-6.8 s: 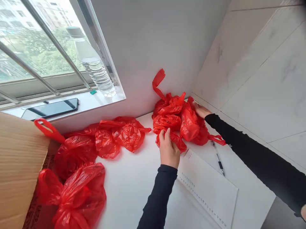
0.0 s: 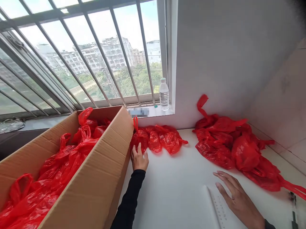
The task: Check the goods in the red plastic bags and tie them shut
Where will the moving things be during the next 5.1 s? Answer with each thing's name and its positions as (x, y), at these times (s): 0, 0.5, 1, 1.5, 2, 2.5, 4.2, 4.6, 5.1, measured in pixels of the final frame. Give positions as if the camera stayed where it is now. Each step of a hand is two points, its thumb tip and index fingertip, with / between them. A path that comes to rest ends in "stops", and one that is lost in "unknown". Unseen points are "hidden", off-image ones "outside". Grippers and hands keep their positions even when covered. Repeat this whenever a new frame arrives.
open cardboard box: (72, 175) (46, 205) (56, 193) (108, 151) stops
red plastic bag with snack packets: (265, 175) (265, 175) (265, 175) (265, 175) (270, 156) (290, 162) (221, 215) (216, 210) (207, 194)
left hand: (144, 151)/(140, 143) (137, 156)/(133, 147) (135, 151)/(131, 144) (188, 174)/(189, 165) (188, 189)/(192, 180) (200, 210)/(198, 200) (212, 226)/(208, 220) (206, 216)/(205, 213) (198, 187)/(197, 188)

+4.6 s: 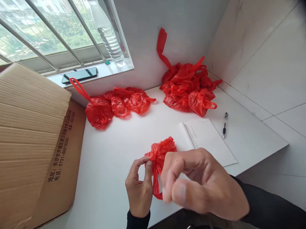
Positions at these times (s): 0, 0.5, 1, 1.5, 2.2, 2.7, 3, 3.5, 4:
red plastic bag with snack packets: (161, 155) (157, 147) (154, 143) (155, 144) (152, 145) (150, 143) (152, 142) (155, 141) (157, 143)
left hand: (149, 163)/(150, 161) (144, 143)/(146, 144) (143, 141)/(141, 138) (146, 150)/(142, 138) (137, 146)/(135, 145) (128, 148)/(126, 148) (127, 146)/(124, 146) (124, 146)/(123, 145) (129, 140)/(129, 144)
right hand: (162, 200)/(159, 211) (161, 142)/(159, 143) (160, 140)/(158, 132) (166, 139)/(163, 129) (163, 140)/(163, 133) (168, 136)/(170, 128) (176, 130)/(177, 130) (177, 127)/(177, 128) unknown

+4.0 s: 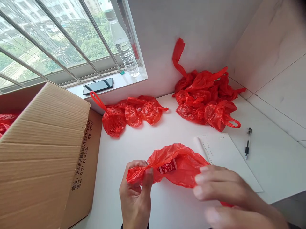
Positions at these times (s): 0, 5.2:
red plastic bag with snack packets: (176, 166) (179, 188)
left hand: (150, 167)/(149, 169) (127, 220)/(129, 228)

